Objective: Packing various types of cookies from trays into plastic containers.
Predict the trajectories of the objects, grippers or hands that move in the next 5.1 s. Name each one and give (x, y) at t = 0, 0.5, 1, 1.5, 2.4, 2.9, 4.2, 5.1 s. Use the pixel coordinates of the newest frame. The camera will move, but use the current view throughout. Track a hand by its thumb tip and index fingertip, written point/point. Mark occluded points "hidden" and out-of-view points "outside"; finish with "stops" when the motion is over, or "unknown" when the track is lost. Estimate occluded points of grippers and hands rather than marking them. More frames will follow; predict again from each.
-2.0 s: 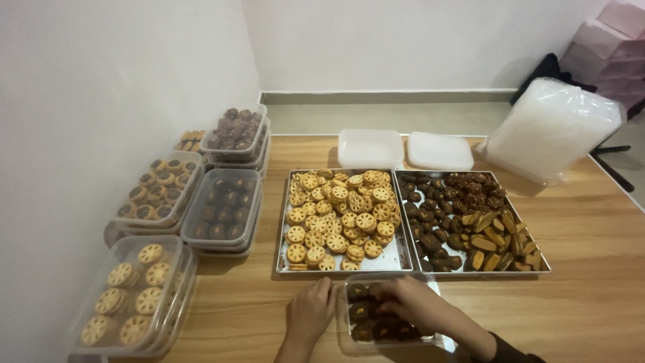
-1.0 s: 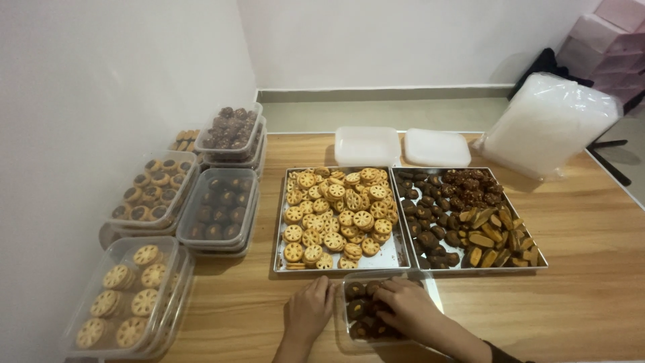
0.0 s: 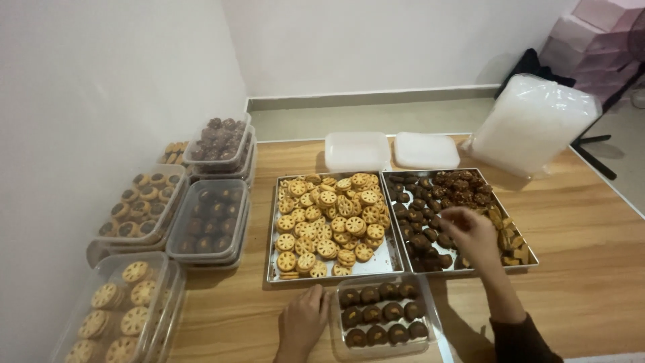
round chocolate cookie with almond: hidden hidden (406, 204) (404, 208) (418, 310) (396, 361) (415, 309) (410, 309)
left hand: (329, 296)/(319, 304) (327, 295)/(318, 304) (326, 296)/(318, 303) (327, 295)/(318, 303) (345, 301)/(338, 295) outside (320, 319)/(320, 314) (322, 316)/(322, 315)
right hand: (442, 224)/(441, 219) (428, 207)/(427, 201) (402, 218)/(402, 199) (400, 220)/(396, 211) (410, 330)/(414, 297) outside/(399, 348) (419, 310)/(415, 308) (418, 319)/(403, 292)

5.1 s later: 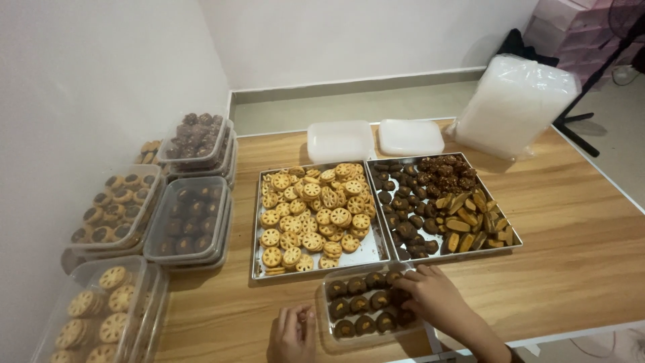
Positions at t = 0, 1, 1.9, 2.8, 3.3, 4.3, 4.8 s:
round chocolate cookie with almond: hidden hidden hidden hidden (407, 173) (419, 173) (394, 310)
left hand: (311, 311)/(311, 309) (311, 313)/(310, 309) (312, 313)/(311, 310) (312, 315)/(313, 311) (312, 315)/(313, 313) (313, 314)/(315, 313) (348, 344)/(336, 317)
right hand: (408, 306)/(392, 281) (407, 305)/(395, 287) (430, 263)/(420, 253) (419, 190)/(423, 187) (415, 185)/(405, 179) (433, 181)/(419, 170) (396, 321)/(395, 314)

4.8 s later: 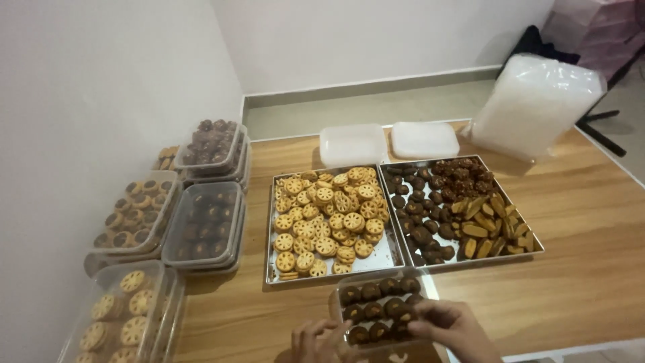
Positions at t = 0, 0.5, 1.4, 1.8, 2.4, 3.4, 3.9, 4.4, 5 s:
round chocolate cookie with almond: (407, 318) (388, 346) (356, 314) (356, 316) stops
left hand: (360, 351)/(348, 323) (384, 348)/(381, 332) (363, 348)/(357, 323) (365, 351)/(359, 324) (361, 350)/(361, 324) (332, 299)/(321, 307) (330, 301)/(326, 293) (332, 301)/(330, 295) (335, 298)/(329, 293)
right hand: (409, 329)/(408, 322) (391, 358)/(391, 345) (476, 326)/(469, 314) (490, 319)/(485, 310) (489, 319)/(484, 311) (483, 315)/(481, 310) (472, 256)/(471, 251) (413, 185)/(429, 185) (413, 182)/(427, 183)

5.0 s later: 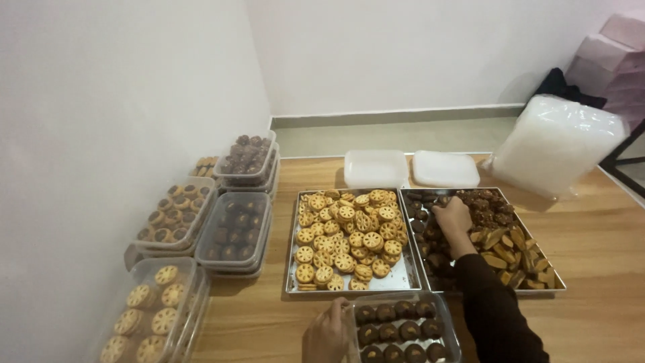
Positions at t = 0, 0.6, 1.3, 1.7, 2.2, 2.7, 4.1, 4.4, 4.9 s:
round chocolate cookie with almond: (439, 203) (412, 333) (412, 343) (411, 343) (412, 342) (409, 339) (411, 331) stops
right hand: (433, 207)/(447, 209) (416, 355)/(413, 330) (404, 362)/(408, 345) (405, 362)/(409, 343) (407, 354)/(405, 344) (405, 352)/(405, 342) (452, 224)/(451, 224) (428, 217)/(444, 221) (432, 216)/(443, 213)

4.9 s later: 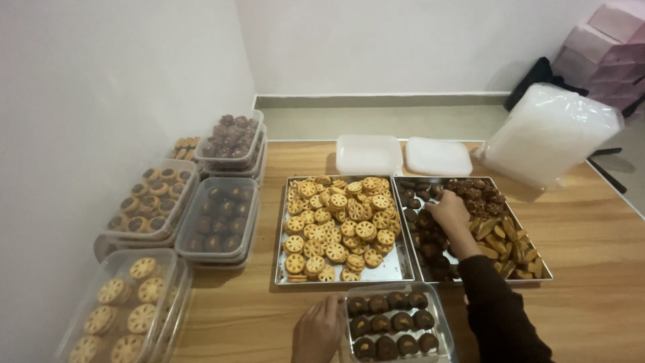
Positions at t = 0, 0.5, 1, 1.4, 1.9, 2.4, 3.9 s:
round chocolate cookie with almond: (430, 206) (436, 272) (434, 324) (413, 328) (411, 343) (415, 342) hidden
left hand: (343, 309)/(341, 300) (341, 310)/(339, 301) (380, 317)/(376, 306) (416, 333)/(410, 331) (415, 356)/(408, 340) (424, 353)/(414, 326) (408, 341)/(410, 337)
right hand: (425, 205)/(436, 202) (437, 288)/(429, 263) (429, 337)/(449, 311) (414, 343)/(431, 319) (422, 351)/(418, 329) (426, 349)/(425, 327) (466, 337)/(463, 327)

